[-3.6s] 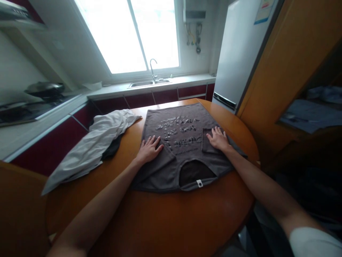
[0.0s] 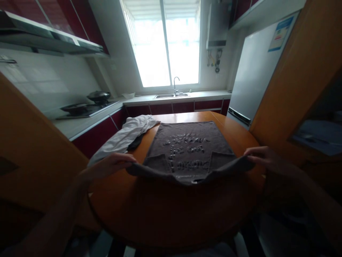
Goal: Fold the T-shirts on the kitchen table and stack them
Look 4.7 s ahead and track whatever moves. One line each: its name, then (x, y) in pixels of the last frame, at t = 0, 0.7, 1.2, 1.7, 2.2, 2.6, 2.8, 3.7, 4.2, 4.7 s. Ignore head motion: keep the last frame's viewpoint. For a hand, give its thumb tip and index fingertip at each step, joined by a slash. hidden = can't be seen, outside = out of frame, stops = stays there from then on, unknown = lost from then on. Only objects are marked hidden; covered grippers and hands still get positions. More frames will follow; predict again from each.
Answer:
dark grey T-shirt: (188, 153) (188, 143) (188, 139) stops
left hand: (133, 164)/(137, 165) (151, 140)/(152, 140) (155, 139)/(155, 139) (172, 141)/(173, 136) (188, 146)/(187, 139) unknown
right hand: (246, 158)/(244, 160) (226, 137)/(225, 138) (222, 137)/(222, 138) (208, 133)/(208, 131) (190, 145)/(192, 138) (203, 140)/(207, 135) (207, 136)/(211, 131) (208, 139)/(214, 135) (186, 151)/(189, 142) (185, 152)/(188, 143)

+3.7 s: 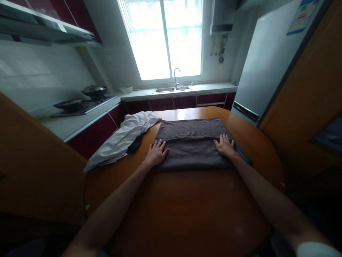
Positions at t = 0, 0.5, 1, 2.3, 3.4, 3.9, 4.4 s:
left hand: (169, 149)/(166, 142) (187, 162)/(186, 150) (189, 166)/(190, 154) (171, 155)/(172, 147) (183, 167)/(185, 154) (181, 165)/(184, 154) (146, 175)/(151, 166)
right hand: (216, 139)/(222, 134) (192, 154)/(195, 144) (191, 155)/(193, 145) (216, 142)/(221, 137) (200, 148)/(202, 140) (201, 146)/(199, 137) (240, 165)/(236, 157)

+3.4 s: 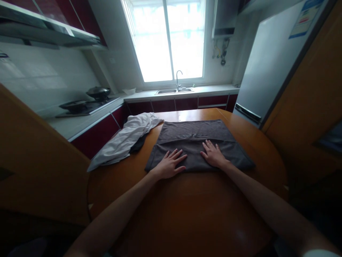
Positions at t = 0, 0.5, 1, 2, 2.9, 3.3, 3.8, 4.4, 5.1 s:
dark grey T-shirt: (195, 144) (195, 144) (197, 146) (199, 159) (197, 169) (193, 159) (193, 160) (197, 168) (197, 168)
left hand: (185, 168)/(187, 155) (183, 166)/(185, 155) (148, 175)/(153, 167) (133, 176)/(137, 176) (152, 148)/(151, 149) (153, 141)/(152, 143) (154, 143)/(153, 143) (196, 155)/(194, 145) unknown
right hand: (202, 150)/(204, 141) (203, 147)/(201, 139) (242, 167)/(238, 159) (265, 173)/(259, 170) (235, 144)/(234, 144) (233, 139)/(232, 140) (229, 138)/(230, 138) (197, 151)/(197, 141) (219, 141)/(225, 135)

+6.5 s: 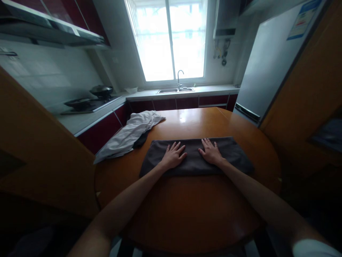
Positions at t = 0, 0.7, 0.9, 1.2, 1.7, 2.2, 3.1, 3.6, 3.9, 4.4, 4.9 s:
dark grey T-shirt: (193, 156) (193, 156) (193, 156) (192, 156) (193, 156) (194, 156) (209, 154) (214, 150) (220, 150) stops
left hand: (186, 153)/(185, 145) (174, 147)/(174, 141) (156, 146)/(152, 145) (156, 152)/(150, 152) (156, 153)/(151, 153) (161, 141)/(160, 141) (195, 161)/(199, 152) (192, 157)/(195, 152) (202, 172)/(207, 163) (201, 173)/(211, 164) (201, 167)/(209, 159)
right hand: (199, 147)/(201, 139) (198, 149)/(200, 142) (198, 149)/(200, 141) (200, 146)/(201, 139) (199, 146)/(198, 142) (193, 147)/(189, 146) (195, 142)/(196, 144) (218, 134)/(217, 136) (230, 135)/(231, 138) (236, 139)/(236, 141) (235, 137)/(237, 136)

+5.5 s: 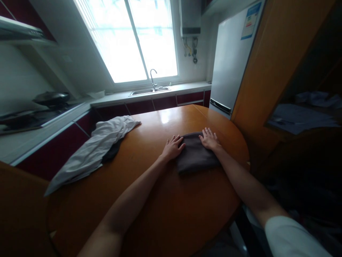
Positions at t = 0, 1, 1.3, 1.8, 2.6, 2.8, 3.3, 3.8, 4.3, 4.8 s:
dark grey T-shirt: (197, 152) (197, 152) (197, 152) (197, 152) (197, 152) (197, 152) (197, 152) (198, 151) (198, 150) (206, 140)
left hand: (185, 144)/(183, 138) (182, 168)/(190, 161) (178, 170)/(191, 159) (186, 146)/(186, 141) (197, 161)/(196, 150) (198, 165)/(199, 153) (184, 149)/(183, 140) (177, 142)/(177, 137) (176, 142)/(176, 137) (174, 142)/(174, 138)

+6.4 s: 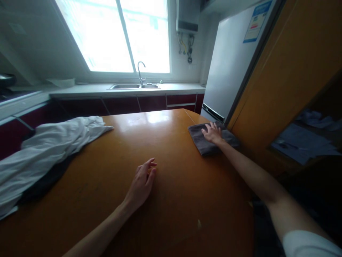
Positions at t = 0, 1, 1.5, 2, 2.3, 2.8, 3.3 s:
left hand: (154, 168)/(154, 159) (156, 169)/(157, 159) (137, 164)/(140, 154) (138, 168)/(136, 160) (137, 168)/(136, 160) (118, 161)/(118, 155) (21, 186)/(11, 181)
right hand: (202, 129)/(206, 124) (185, 138)/(190, 129) (161, 155)/(166, 147) stops

